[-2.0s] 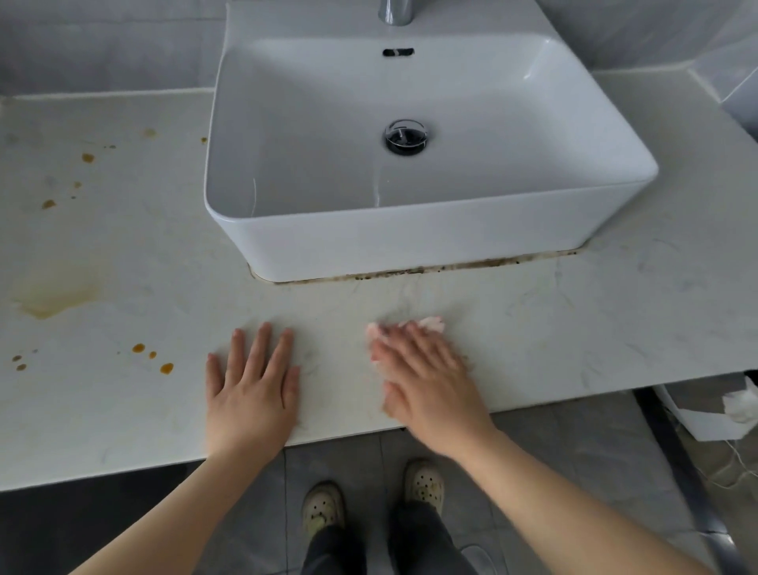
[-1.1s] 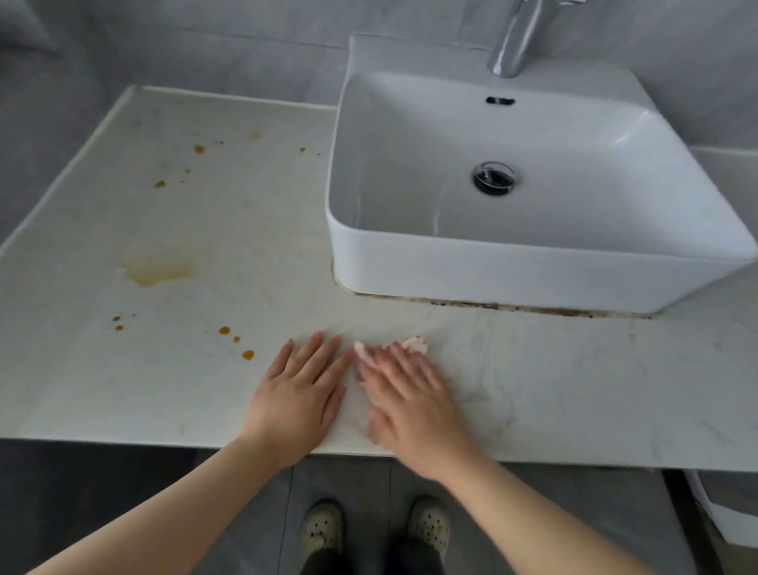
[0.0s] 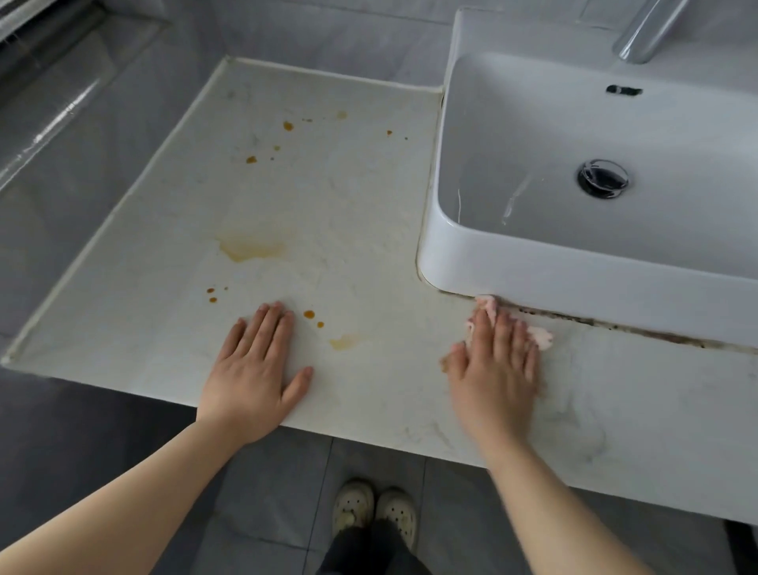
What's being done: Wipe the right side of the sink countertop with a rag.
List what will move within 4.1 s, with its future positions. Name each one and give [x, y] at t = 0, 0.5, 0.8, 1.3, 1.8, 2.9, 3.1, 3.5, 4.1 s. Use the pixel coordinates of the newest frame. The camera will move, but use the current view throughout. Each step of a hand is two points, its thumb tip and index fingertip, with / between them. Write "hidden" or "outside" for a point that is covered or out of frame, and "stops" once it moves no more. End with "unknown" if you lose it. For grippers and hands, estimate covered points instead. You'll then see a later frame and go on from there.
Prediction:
pink dotted rag: [500, 333] [464, 335] [427, 319] [408, 322] [402, 328] [216, 303] [266, 276] [229, 303] [170, 308]
left hand: [308, 356]/[277, 316] [306, 356]/[280, 311] [215, 335]/[195, 289] [177, 328]/[161, 271] [158, 323]/[162, 270] [120, 328]/[121, 301] [116, 334]/[114, 304] [95, 342]/[97, 316] [90, 336]/[99, 303]
right hand: [461, 347]/[484, 313] [403, 350]/[429, 317] [382, 334]/[411, 303] [365, 326]/[398, 297] [360, 332]/[399, 308] [196, 329]/[214, 283] [217, 297]/[250, 266] [173, 326]/[201, 287] [157, 331]/[169, 289]

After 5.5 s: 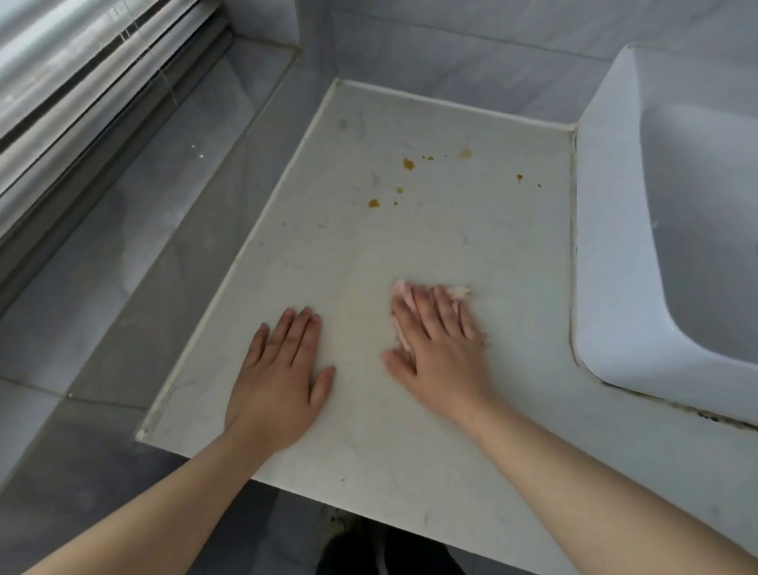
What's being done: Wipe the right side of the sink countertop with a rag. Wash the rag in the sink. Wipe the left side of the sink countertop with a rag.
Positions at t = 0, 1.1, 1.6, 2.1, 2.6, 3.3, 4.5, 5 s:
pink dotted rag: [432, 315] [492, 307] outside outside outside outside [463, 331] [479, 330]
left hand: [326, 362]/[306, 319] [497, 258]/[493, 226] outside outside outside outside [403, 320]/[411, 308] [322, 356]/[310, 311]
right hand: [398, 351]/[410, 304] [507, 226]/[479, 258] outside outside outside outside [468, 332]/[456, 323] [447, 345]/[453, 317]

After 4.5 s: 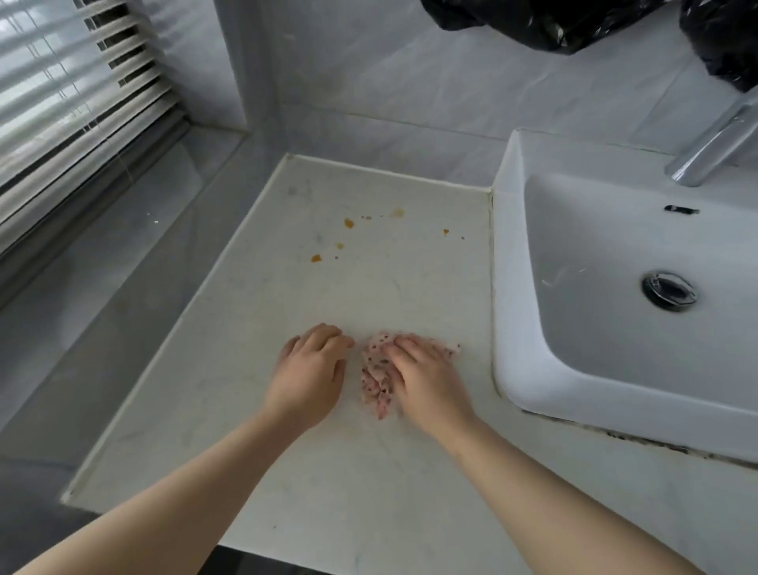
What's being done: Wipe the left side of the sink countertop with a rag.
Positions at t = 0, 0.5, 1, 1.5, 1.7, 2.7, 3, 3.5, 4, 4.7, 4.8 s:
pink dotted rag: [394, 370] [411, 369] [351, 403] [329, 400] [428, 405] [345, 399] [282, 391] [169, 423] [370, 380] [367, 391] [442, 359]
left hand: [337, 362]/[348, 352] [258, 401]/[252, 360] [258, 399]/[253, 358] [238, 412]/[242, 376] [225, 416]/[232, 381] [157, 479]/[158, 441] [143, 491]/[150, 456] [73, 550]/[107, 514] [207, 425]/[202, 371] [258, 370]/[228, 333] [263, 369]/[231, 335]
right hand: [397, 371]/[389, 363] [380, 384]/[389, 358] [283, 439]/[316, 388] [287, 423]/[308, 381] [380, 424]/[404, 389] [292, 425]/[317, 378] [239, 424]/[255, 379] [143, 433]/[163, 381] [322, 395]/[338, 356] [345, 413]/[357, 374] [401, 371]/[418, 340]

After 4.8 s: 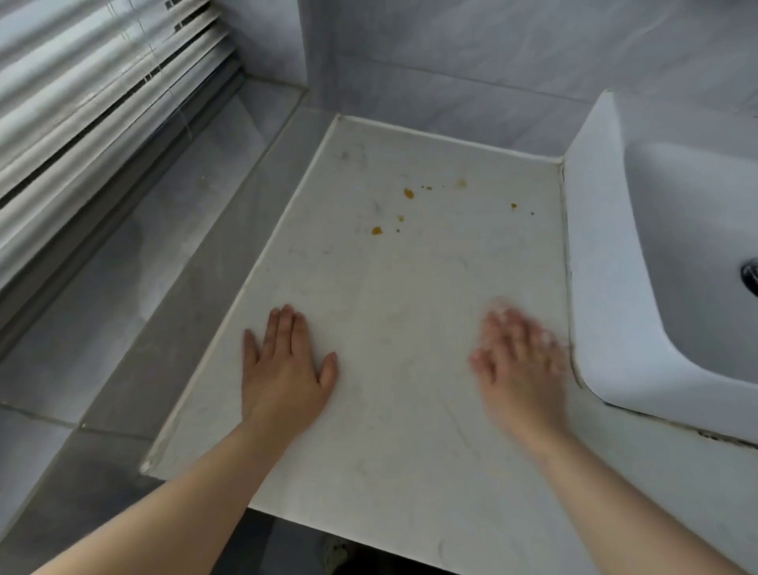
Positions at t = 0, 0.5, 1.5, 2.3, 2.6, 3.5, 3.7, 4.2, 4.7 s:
pink dotted rag: [518, 344] [514, 332] [457, 401] [340, 308] [303, 287] [428, 322] [507, 294] [534, 261] [540, 235]
left hand: [332, 346]/[293, 308] [334, 346]/[301, 290] [280, 370]/[271, 339] [275, 374]/[260, 338] [279, 372]/[257, 334] [343, 318]/[314, 273] [351, 301]/[322, 261] [369, 274]/[335, 227] [357, 252]/[319, 218]
right hand: [474, 354]/[487, 322] [470, 325]/[485, 296] [388, 419]/[404, 380] [317, 320]/[316, 290] [264, 304]/[263, 270] [398, 351]/[390, 322] [470, 295]/[471, 266] [499, 255]/[515, 236] [506, 214]/[532, 201]

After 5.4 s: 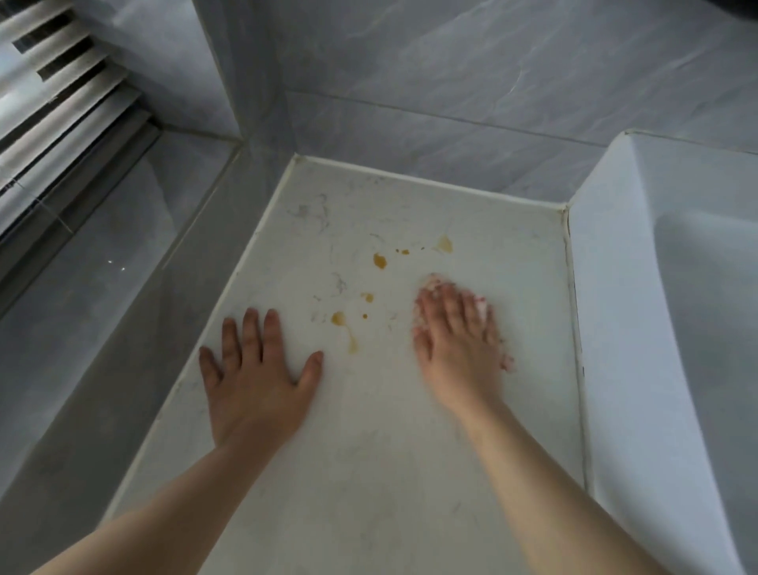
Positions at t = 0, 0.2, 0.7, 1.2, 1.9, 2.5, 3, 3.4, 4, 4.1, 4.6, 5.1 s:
pink dotted rag: [458, 321] [538, 276] [537, 250] [481, 240] [419, 306] [542, 323] [501, 281] [469, 231] [335, 245] [369, 233] [365, 246] [409, 278]
left hand: [312, 347]/[263, 301] [315, 346]/[265, 302] [315, 352]/[266, 305] [314, 351]/[266, 300] [314, 353]/[267, 303] [314, 358]/[272, 301] [289, 372]/[271, 326] [288, 372]/[272, 325] [287, 382]/[254, 323] [288, 380]/[253, 321] [277, 375]/[247, 325] [270, 367]/[255, 325]
right hand: [421, 329]/[428, 301] [514, 257]/[545, 240] [505, 230]/[532, 217] [450, 231]/[461, 212] [396, 321]/[397, 293] [496, 313]/[522, 290] [473, 262]/[504, 244] [439, 220]/[462, 202] [303, 250]/[301, 215] [332, 236]/[342, 205] [333, 250]/[342, 215] [368, 287]/[375, 255]

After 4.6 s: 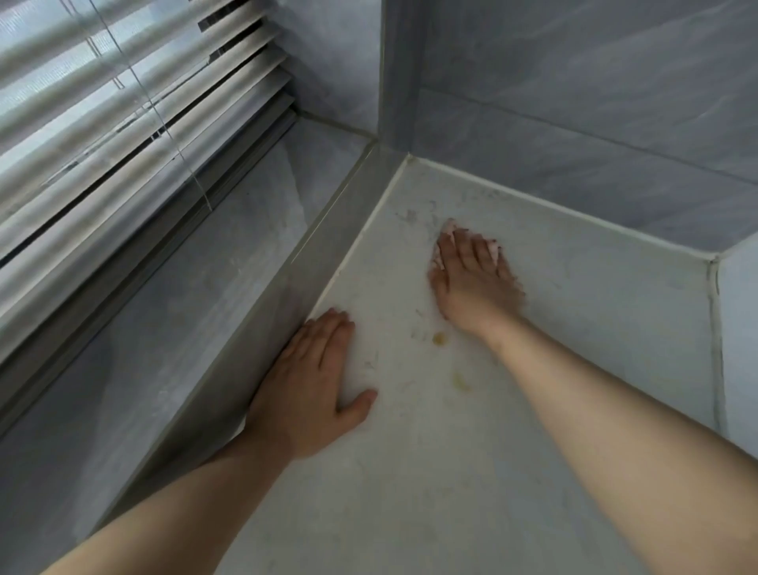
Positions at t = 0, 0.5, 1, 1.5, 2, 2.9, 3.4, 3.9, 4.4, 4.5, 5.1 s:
pink dotted rag: [474, 264] [525, 310] [576, 409] [614, 476] [677, 354] [637, 277] [619, 398] [480, 473] [353, 477] [439, 476] outside
left hand: [369, 386]/[342, 327] [363, 377]/[349, 328] [373, 418]/[355, 373] [394, 421]/[369, 364] [413, 386]/[385, 317] [399, 362]/[359, 321] [389, 368]/[373, 323] [331, 463]/[318, 407] [249, 510]/[262, 452] [261, 509]/[269, 456] [266, 529]/[268, 468]
right hand: [440, 263]/[453, 227] [479, 313]/[485, 276] [530, 402]/[539, 366] [531, 468]/[541, 423] [639, 325]/[667, 303] [610, 265]/[627, 248] [564, 385]/[571, 352] [453, 490]/[453, 437] [308, 518]/[304, 462] [419, 495]/[419, 436] [523, 537]/[551, 493]

